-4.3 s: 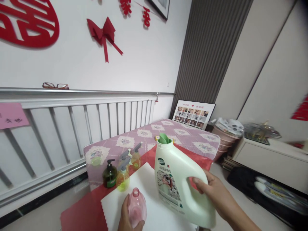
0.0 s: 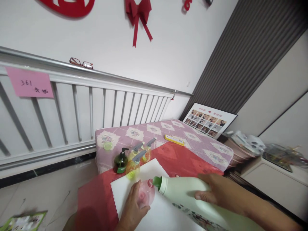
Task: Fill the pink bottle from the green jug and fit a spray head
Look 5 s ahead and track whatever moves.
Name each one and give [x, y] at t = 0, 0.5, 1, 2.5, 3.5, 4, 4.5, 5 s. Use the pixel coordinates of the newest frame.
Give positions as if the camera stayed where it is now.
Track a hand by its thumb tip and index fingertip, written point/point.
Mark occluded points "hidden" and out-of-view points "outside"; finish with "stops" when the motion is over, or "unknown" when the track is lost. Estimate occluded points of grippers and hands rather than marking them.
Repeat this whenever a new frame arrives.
pale green detergent jug: [200, 203] [199, 202] [199, 203] [201, 203] [203, 204] [203, 204] [205, 204] [207, 205]
right hand: [195, 192]/[199, 191] [194, 191]/[199, 190] [194, 191]/[199, 190] [195, 191]/[203, 190] [196, 191]/[205, 191] [197, 191]/[206, 191] [198, 191]/[209, 192] [200, 192]/[210, 192]

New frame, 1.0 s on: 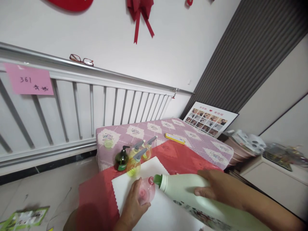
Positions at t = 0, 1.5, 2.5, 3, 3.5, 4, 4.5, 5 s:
pale green detergent jug: [200, 200] [203, 200] [204, 201] [205, 202] [207, 202] [209, 203] stops
right hand: [196, 189]/[200, 187] [197, 189]/[204, 188] [198, 189]/[206, 189] [199, 189]/[208, 189] [200, 189]/[210, 190] [202, 190]/[211, 190] stops

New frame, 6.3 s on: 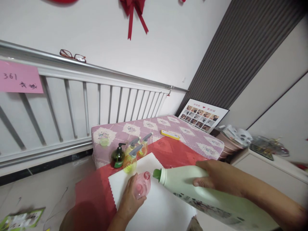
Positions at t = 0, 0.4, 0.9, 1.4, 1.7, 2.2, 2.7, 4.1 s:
pale green detergent jug: [199, 191] [198, 191] [198, 191] [198, 190] [198, 190] [198, 191] [196, 194] [166, 172]
right hand: [194, 180]/[202, 179] [194, 179]/[201, 179] [192, 179]/[200, 178] [193, 179]/[200, 179] [193, 180]/[201, 179] [193, 179]/[201, 179] [197, 186]/[197, 182] [186, 178]/[189, 182]

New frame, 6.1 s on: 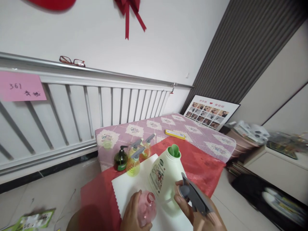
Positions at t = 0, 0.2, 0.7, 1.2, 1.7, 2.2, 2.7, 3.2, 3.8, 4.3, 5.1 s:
pink translucent bottle: [146, 208] [147, 208] [146, 209] [146, 209] [146, 209] [146, 209] [143, 207] [144, 206] [149, 219] [151, 218] [146, 212]
grey and pink spray head: hidden [179, 193] [159, 196] [158, 197] [158, 197] [157, 199] [154, 199] [153, 199] [151, 199] [151, 198] [149, 197]
left hand: [143, 224]/[139, 193] [142, 225]/[139, 193] [144, 226]/[139, 193] [144, 226]/[139, 193] [144, 227]/[139, 194] [144, 226]/[138, 193] [140, 214]/[139, 189] [149, 204]/[150, 198] [147, 203]/[150, 200] [149, 200]/[149, 199] [152, 203]/[143, 193]

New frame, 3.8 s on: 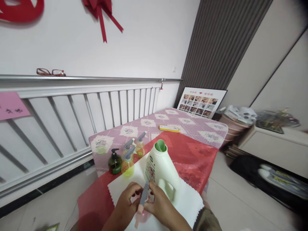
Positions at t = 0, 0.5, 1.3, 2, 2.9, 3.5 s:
left hand: [141, 200]/[143, 197] [141, 197]/[142, 196] [147, 199]/[139, 191] [144, 197]/[148, 187] unknown
right hand: [145, 207]/[145, 197] [146, 203]/[144, 202] [143, 203]/[145, 198] [148, 208]/[141, 186] [143, 205]/[146, 199] [142, 203]/[146, 200]

